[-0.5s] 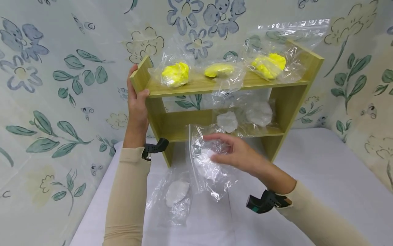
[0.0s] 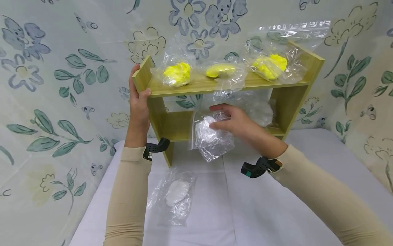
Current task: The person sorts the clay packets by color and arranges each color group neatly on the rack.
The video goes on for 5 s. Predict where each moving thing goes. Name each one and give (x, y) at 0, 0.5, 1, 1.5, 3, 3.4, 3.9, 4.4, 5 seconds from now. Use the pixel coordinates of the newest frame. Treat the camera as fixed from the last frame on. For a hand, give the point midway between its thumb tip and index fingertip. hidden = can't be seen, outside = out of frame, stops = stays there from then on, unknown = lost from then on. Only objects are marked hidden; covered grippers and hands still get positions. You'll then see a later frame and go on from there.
white clay lump in clear zip bag: (209, 131) (208, 118) (206, 120) stops
right hand: (213, 117) (211, 105) (209, 109) (206, 115) (204, 120) (196, 138) (191, 157) (195, 170) (195, 178)

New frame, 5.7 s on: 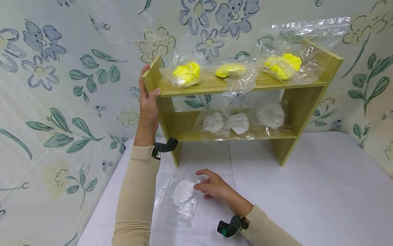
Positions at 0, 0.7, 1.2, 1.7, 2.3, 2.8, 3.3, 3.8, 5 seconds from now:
flat white clay in clear zip bag: (184, 193) (182, 192) (188, 189) (193, 187) (199, 181) (203, 182) (205, 185) (204, 163) (190, 120)
right hand: (198, 181) (194, 183) (197, 181) (201, 179) (208, 172) (210, 173) (211, 174) (211, 151) (197, 107)

